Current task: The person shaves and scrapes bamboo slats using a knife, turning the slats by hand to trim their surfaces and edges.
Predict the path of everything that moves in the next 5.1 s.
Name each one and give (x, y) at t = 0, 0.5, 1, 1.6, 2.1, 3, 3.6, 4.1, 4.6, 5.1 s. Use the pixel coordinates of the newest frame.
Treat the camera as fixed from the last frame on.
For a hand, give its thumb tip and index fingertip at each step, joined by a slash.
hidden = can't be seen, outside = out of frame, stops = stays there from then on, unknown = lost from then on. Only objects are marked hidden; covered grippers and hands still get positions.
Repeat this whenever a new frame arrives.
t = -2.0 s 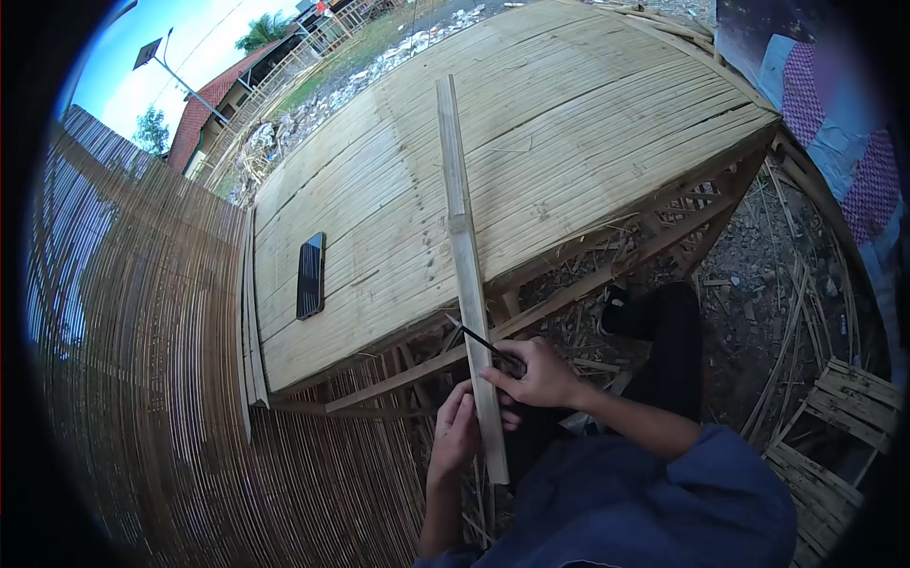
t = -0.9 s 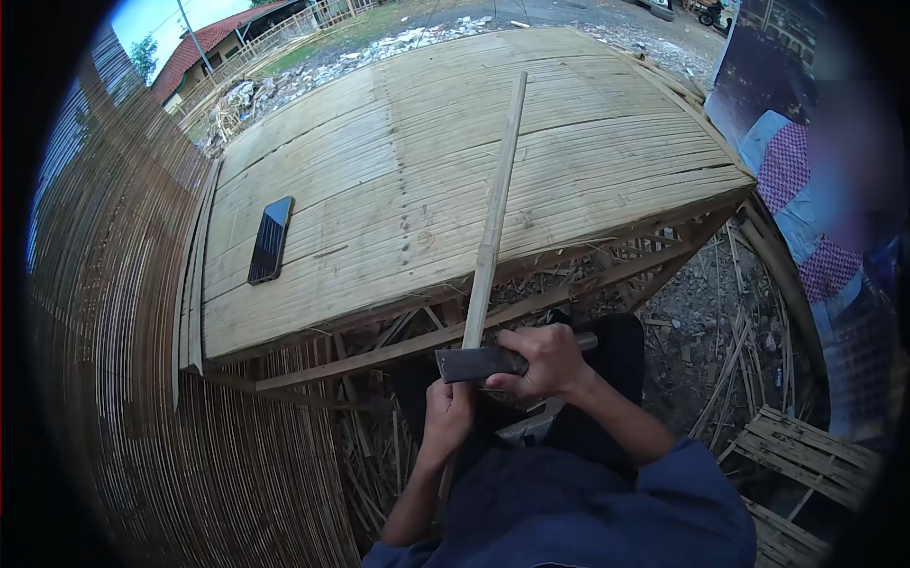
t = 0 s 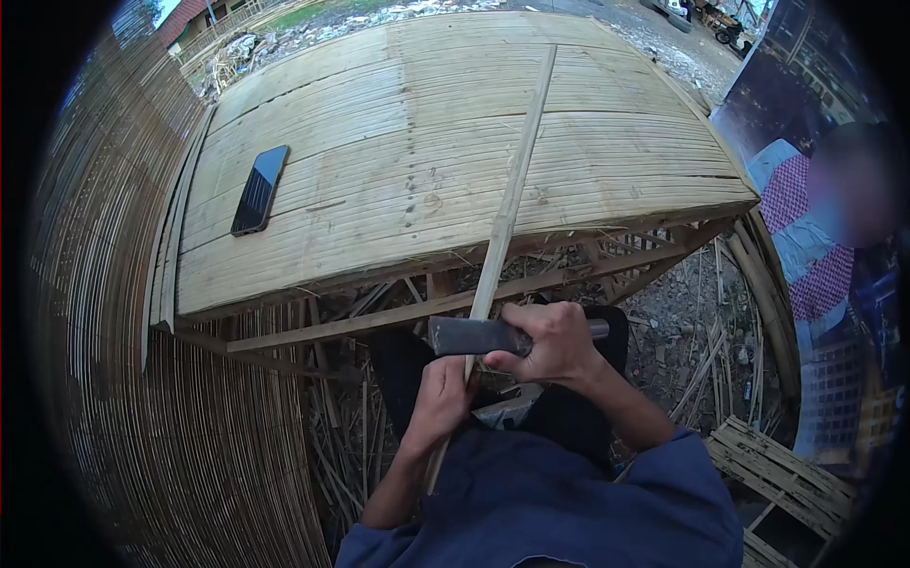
long bamboo slat: (496, 256) (505, 261) (509, 263) (507, 267) (506, 265) (504, 263) (505, 264) (511, 274) (525, 265) (529, 278)
broad-bladed knife: (506, 337) (509, 341) (509, 354) (512, 353) (536, 324) (541, 306) (555, 290) (532, 349) (566, 304) (548, 337)
left hand: (463, 347)/(481, 370) (465, 353)/(471, 370) (470, 344)/(484, 379) (474, 338)/(487, 366) (470, 340)/(485, 378) (466, 344)/(472, 376) (468, 347)/(468, 374) (475, 352)/(466, 377) (483, 352)/(474, 379) (485, 363)/(486, 388)
right hand: (479, 367)/(509, 328) (487, 366)/(518, 328) (486, 373)/(518, 336) (489, 373)/(531, 338) (513, 345)/(550, 315) (519, 326)/(552, 302) (528, 306)/(563, 286) (513, 353)/(555, 324) (535, 326)/(577, 302) (523, 366)/(564, 323)

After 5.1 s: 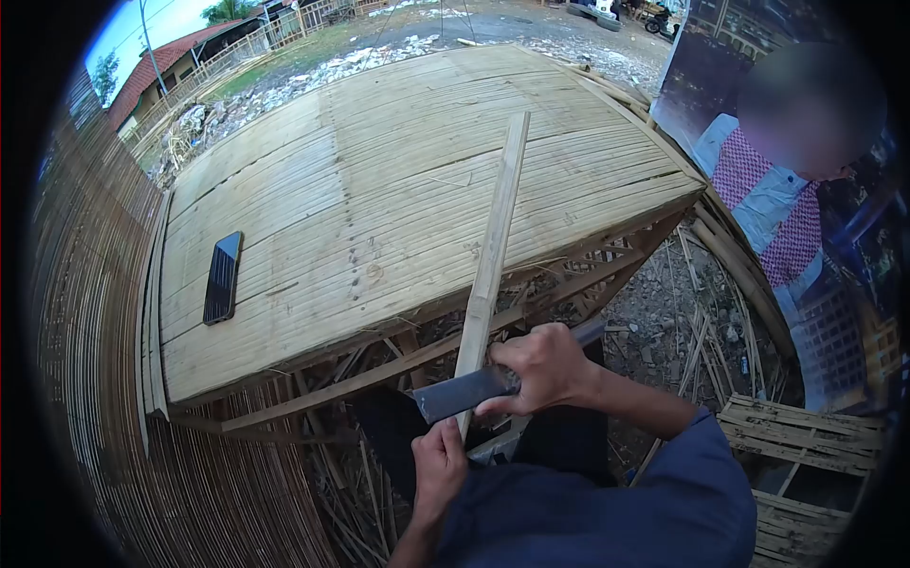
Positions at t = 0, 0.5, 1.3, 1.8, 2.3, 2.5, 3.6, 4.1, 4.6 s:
long bamboo slat: (476, 327) (454, 337) (365, 300) (205, 135) (321, 90) (279, 35) (270, 49) (195, 62) (148, 173)
broad-bladed knife: (500, 381) (508, 296) (531, 344) (514, 411) (521, 400) (522, 416) (539, 399) (535, 386) (548, 396)
left hand: (449, 413)/(457, 435) (431, 429)/(451, 460) (359, 403)/(396, 423) (247, 266)/(259, 286) (323, 256)/(321, 277) (276, 177)/(281, 191) (315, 76)/(295, 61) unknown
right hand: (480, 412)/(515, 363) (479, 339)/(522, 315) (531, 355)/(544, 362) (501, 417)/(508, 415) (505, 418)/(512, 398) (515, 431)/(518, 396) (528, 416)/(543, 386) (530, 407)/(535, 372) (561, 427)/(554, 370)

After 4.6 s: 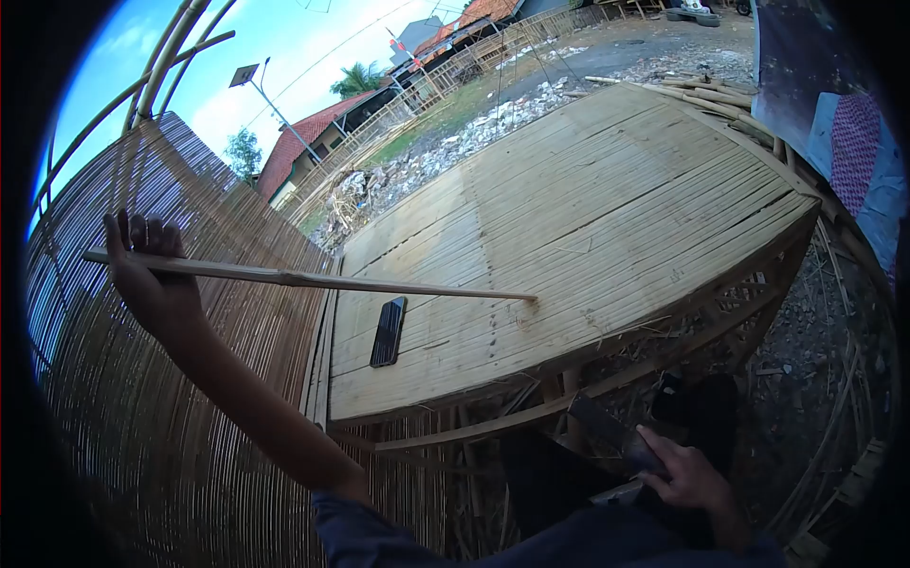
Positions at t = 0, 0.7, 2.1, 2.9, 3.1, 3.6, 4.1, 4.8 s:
long bamboo slat: (313, 281) (326, 311) (424, 455) (423, 464) (412, 459) (405, 460) (403, 460) (412, 461)
broad-bladed knife: (636, 449) (610, 400) (448, 494) (454, 500) (467, 472) (437, 490) (443, 499) (446, 519)
left hand: (113, 220)/(127, 218) (75, 320)/(107, 320) outside outside outside outside (306, 556)/(331, 563) outside
right hand: (644, 479)/(644, 426) (608, 444)/(615, 387) (449, 520)/(474, 498) (460, 523)/(488, 503) (470, 492)/(493, 478) (466, 502)/(468, 484) (474, 507)/(475, 494) (475, 508)/(477, 494)

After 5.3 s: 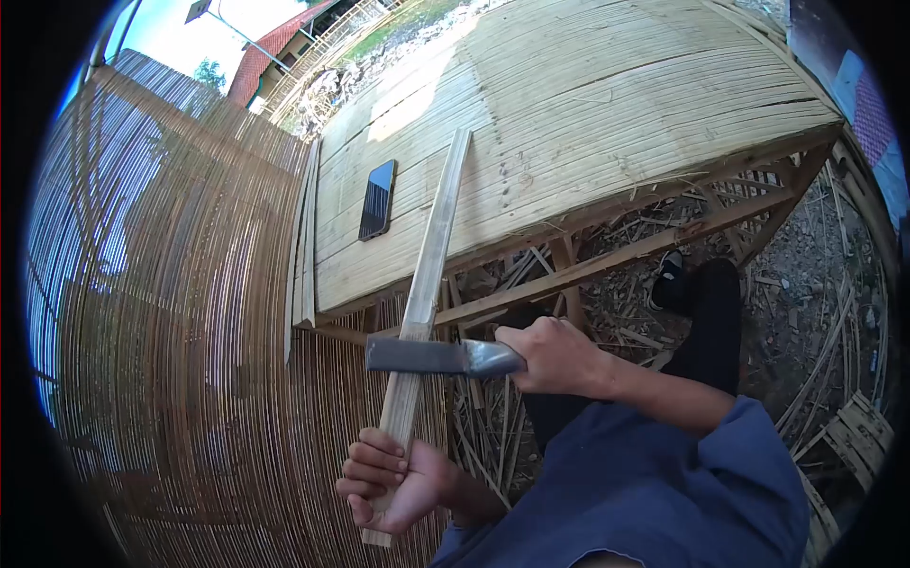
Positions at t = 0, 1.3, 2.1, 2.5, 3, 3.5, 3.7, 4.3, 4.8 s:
long bamboo slat: (419, 315) (420, 314) (424, 310) (439, 294) (498, 273) (514, 274) (502, 256) (506, 259) (499, 263)
broad-bladed knife: (472, 359) (496, 291) (499, 332) (517, 325) (557, 305) (547, 321) (535, 337) (560, 281) (563, 257)
left hand: (341, 496)/(377, 494) (319, 467)/(353, 480) (319, 465)/(348, 481) (324, 450)/(353, 462) (370, 436)/(401, 447) (378, 421)/(408, 433) (384, 411)/(417, 421) stops
right hand: (515, 366)/(513, 350) (519, 313)/(525, 305) (529, 317)/(534, 309) (528, 357)/(538, 329) (550, 330)/(566, 296) (536, 349)/(555, 301) (526, 358)/(552, 325) (539, 300)/(567, 282) (548, 270)/(577, 260)

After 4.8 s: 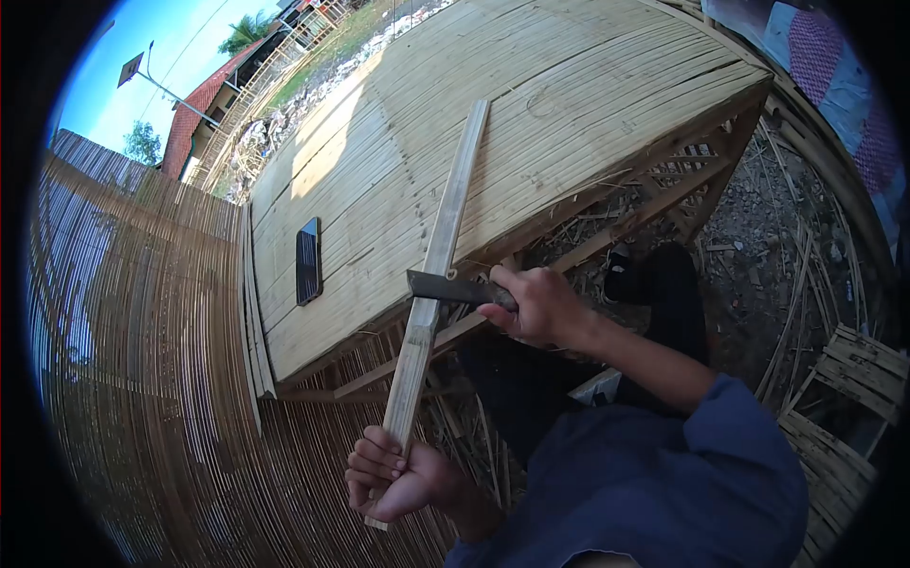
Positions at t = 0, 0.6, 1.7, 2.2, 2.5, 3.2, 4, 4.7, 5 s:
long bamboo slat: (424, 315) (414, 324) (432, 312) (415, 324) (412, 334) (414, 328) (241, 236) (259, 199) (221, 122)
broad-bladed knife: (489, 294) (500, 274) (488, 305) (488, 275) (486, 298) (508, 310) (621, 267) (637, 287) (661, 304)
right hand: (475, 313)/(506, 292) (485, 314)/(510, 298) (474, 338)/(499, 314) (473, 295)/(504, 285) (474, 319)/(503, 305) (504, 323)/(529, 316) (603, 279)/(603, 280) (638, 280)/(623, 300) (642, 304)/(652, 287)

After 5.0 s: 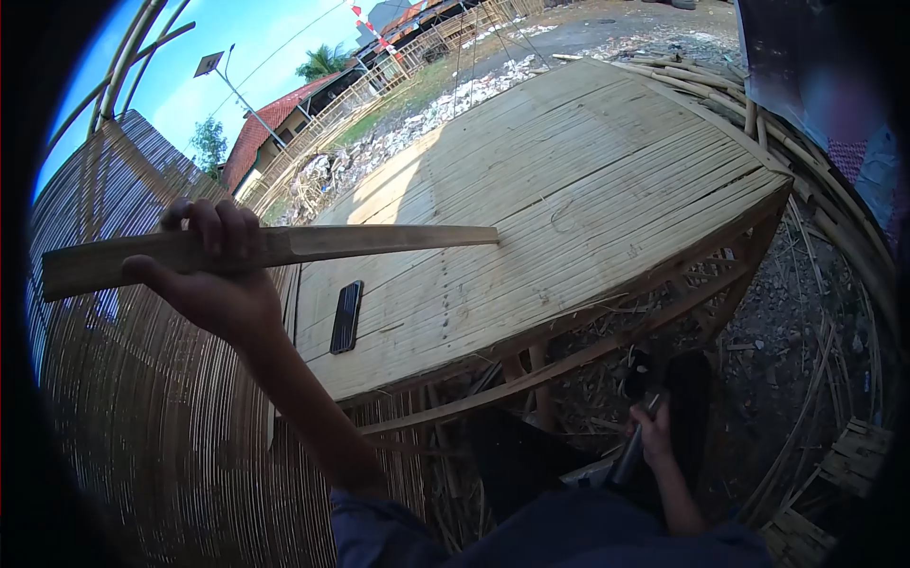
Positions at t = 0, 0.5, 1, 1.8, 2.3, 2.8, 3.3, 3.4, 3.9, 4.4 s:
long bamboo slat: (291, 244) (298, 149) (328, 131) (301, 228) (302, 267) (316, 312) (318, 322) (315, 324) (314, 331) (316, 340)
broad-bladed knife: (650, 409) (683, 375) (549, 319) (467, 311) (486, 330) (477, 336) (465, 341) (434, 347) (422, 356) (423, 356)
left hand: (127, 273)/(191, 207) (131, 95)/(205, 60) (204, 40)/(240, 58) (148, 201)/(189, 180) (130, 289)/(177, 239) (137, 359)/(184, 318) (154, 391)/(200, 349) (155, 396)/(200, 350) (161, 401)/(201, 356) (167, 413)/(208, 370)
right hand: (632, 407)/(645, 393) (677, 402)/(686, 374) (545, 361)/(553, 310) (467, 345)/(479, 309) (480, 354)/(493, 327) (473, 362)/(486, 338) (462, 369)/(476, 345) (441, 379)/(454, 350) stops

